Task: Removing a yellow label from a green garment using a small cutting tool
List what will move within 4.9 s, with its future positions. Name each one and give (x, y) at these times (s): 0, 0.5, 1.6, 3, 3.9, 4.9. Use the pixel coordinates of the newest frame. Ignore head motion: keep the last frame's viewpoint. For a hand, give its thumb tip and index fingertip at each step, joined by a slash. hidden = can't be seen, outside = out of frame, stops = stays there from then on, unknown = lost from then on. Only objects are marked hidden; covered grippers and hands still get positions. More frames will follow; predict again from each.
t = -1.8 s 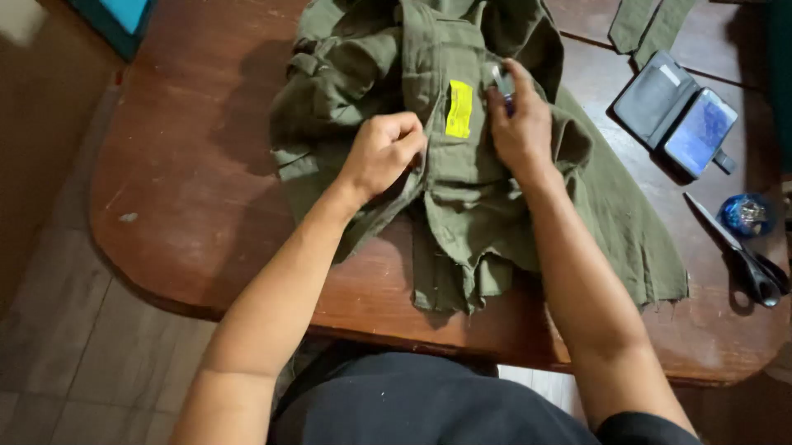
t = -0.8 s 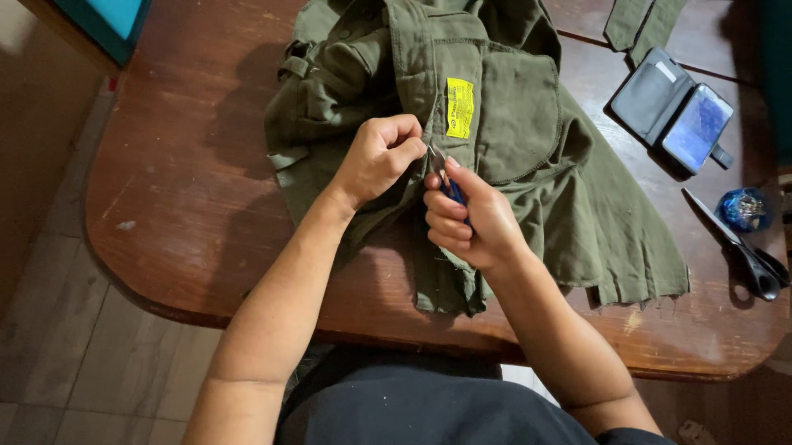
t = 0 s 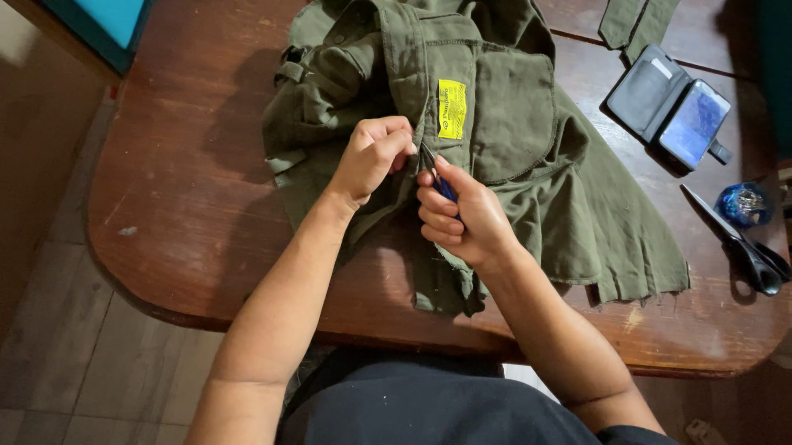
small blue thread snips: (437, 176) (435, 174) (437, 169) (471, 163) (423, 166) (425, 163)
left hand: (413, 143)/(408, 155) (413, 146)/(408, 158) (414, 143)/(408, 150) (415, 117)/(401, 122) (403, 127)/(401, 138) (400, 123)/(399, 135)
right hand: (440, 159)/(426, 180) (439, 156)/(425, 177) (440, 151)/(427, 170) (479, 139)/(454, 163) (422, 145)/(408, 166) (427, 143)/(413, 164)

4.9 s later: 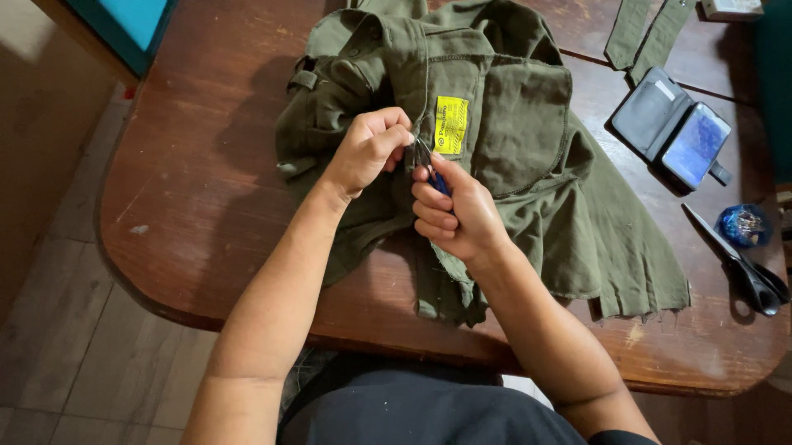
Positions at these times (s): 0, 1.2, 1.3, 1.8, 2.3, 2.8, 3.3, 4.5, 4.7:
small blue thread snips: (433, 173) (434, 175) (434, 175) (430, 171) (435, 170) (431, 166) (442, 171) (430, 155) (441, 154)
left hand: (409, 134)/(408, 146) (409, 137)/(406, 146) (409, 136)/(407, 145) (409, 137)/(407, 146) (402, 134)/(403, 135) (405, 134)/(404, 142) (417, 124)/(396, 133) (414, 118)/(413, 125) (427, 122)/(424, 128)
right hand: (436, 154)/(421, 174) (436, 156)/(423, 174) (435, 155)/(421, 175) (432, 151)/(421, 169) (436, 149)/(422, 168) (432, 147)/(420, 165) (445, 152)/(429, 171) (433, 136)/(418, 154) (443, 137)/(428, 153)

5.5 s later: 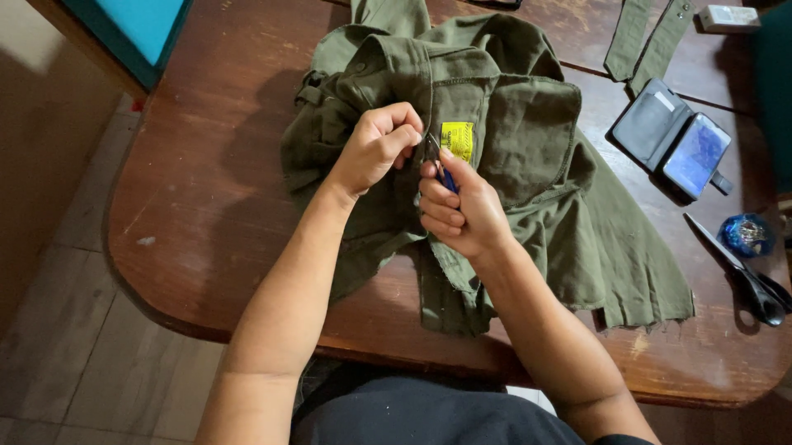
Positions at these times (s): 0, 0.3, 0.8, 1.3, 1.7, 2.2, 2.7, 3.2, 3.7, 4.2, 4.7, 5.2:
olive green garment with yellow label: (464, 167) (463, 166) (463, 167) (464, 168) (464, 168) (463, 166) (463, 168) (463, 168) (465, 170) (465, 168) (462, 171) (482, 185)
small blue thread snips: (442, 171) (441, 170) (439, 168) (440, 167) (441, 166) (441, 167) (434, 180) (430, 176) (435, 179) (465, 216) (567, 146) (665, 240)
left hand: (419, 135)/(423, 142) (419, 135)/(423, 142) (418, 135)/(422, 141) (417, 134)/(423, 139) (417, 136)/(423, 140) (410, 131)/(416, 135) (409, 132)/(411, 137) (409, 133)/(410, 137) (414, 136)/(415, 143) (412, 131)/(414, 142) (418, 135)/(408, 144) (457, 223)/(444, 228)
right hand: (444, 150)/(429, 170) (446, 151)/(429, 170) (441, 148)/(425, 167) (445, 146)/(427, 165) (447, 144)/(428, 164) (445, 146)/(431, 164) (439, 161)/(423, 182) (431, 156)/(417, 174) (440, 156)/(421, 178) (460, 181)/(447, 197) (537, 140)/(562, 139) (632, 242)/(632, 218)

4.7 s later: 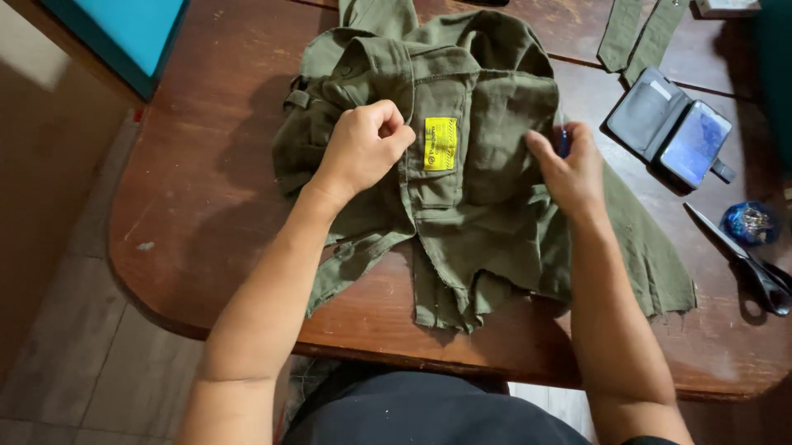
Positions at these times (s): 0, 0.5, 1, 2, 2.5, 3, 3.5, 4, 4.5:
olive green garment with yellow label: (455, 167) (471, 180) (460, 180) (495, 149) (482, 170) (472, 177) (469, 180) (477, 190) (476, 187)
small blue thread snips: (562, 138) (659, 229) (453, 88) (533, 74) (570, 67) (394, 114) (467, 205) (457, 274) (442, 268)
left hand: (407, 133)/(398, 142) (446, 218)/(434, 224) (456, 269)/(440, 271) (460, 254)/(450, 249) (457, 230)/(433, 233) (423, 219)/(408, 223) (419, 220)/(408, 231) (422, 220)/(415, 229) (412, 196)/(401, 196)
right hand: (531, 134)/(556, 132) (626, 232)/(625, 208) (424, 124)/(458, 108) (624, 22)/(621, 27) (546, 66)/(554, 96) (381, 114)/(372, 111) (449, 227)/(468, 192) (445, 286)/(441, 241) (430, 272)/(427, 225)

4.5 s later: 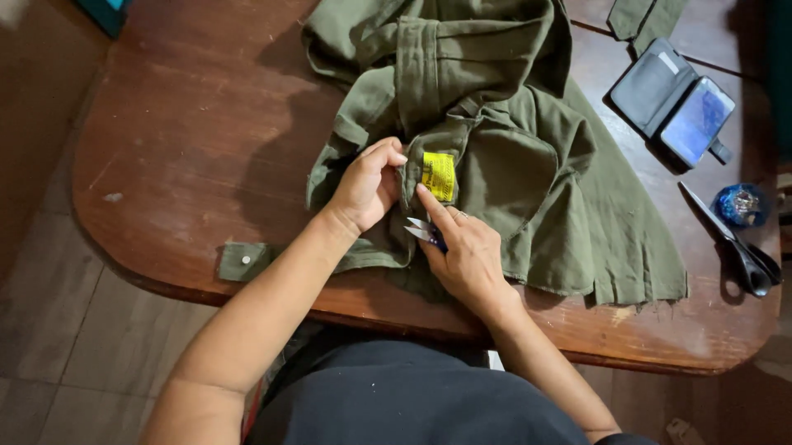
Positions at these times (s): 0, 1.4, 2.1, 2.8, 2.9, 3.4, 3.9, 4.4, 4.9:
small blue thread snips: (432, 235) (424, 232) (429, 215) (420, 213) (419, 213) (419, 212) (418, 210) (418, 207) (465, 223)
left hand: (404, 159)/(392, 158) (410, 160)/(404, 169) (410, 169)/(409, 177) (409, 172)/(408, 180) (408, 172)/(408, 180) (409, 173)/(407, 180) (408, 171)/(406, 180) (407, 171)/(405, 180) (409, 153)/(404, 162)
right hand: (419, 239)/(419, 189) (427, 209)/(401, 227) (435, 196)/(416, 218) (423, 193)/(406, 211) (422, 194)/(406, 212) (425, 191)/(406, 209) (421, 188)/(405, 206) (425, 186)/(411, 203) (448, 217)/(449, 211)

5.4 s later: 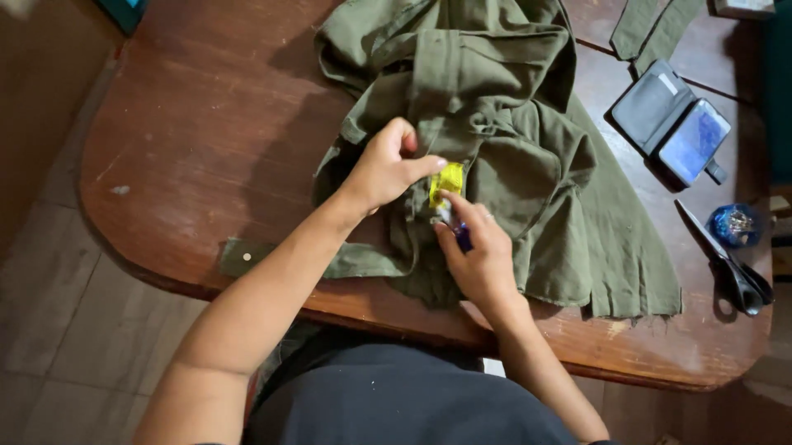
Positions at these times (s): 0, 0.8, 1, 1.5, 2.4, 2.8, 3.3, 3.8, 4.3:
olive green garment with yellow label: (479, 158) (484, 162) stops
small blue thread snips: (457, 229) (449, 233) (446, 235) (446, 232) (443, 232) (443, 233) (443, 231) (453, 234) (481, 228)
left hand: (442, 161)/(414, 149) (476, 150)/(450, 137) (493, 165)/(478, 148) (499, 166)/(486, 155) (500, 168)/(483, 146) (501, 166)/(484, 145) (472, 177)/(478, 148) (464, 179)/(482, 150) (460, 179)/(476, 145)
right hand: (435, 225)/(443, 191) (431, 228)/(441, 185) (427, 232)/(446, 183) (429, 231)/(454, 183) (427, 233)/(449, 186) (428, 234)/(450, 186) (427, 231)/(452, 186) (433, 228)/(448, 192) (458, 214)/(494, 179)

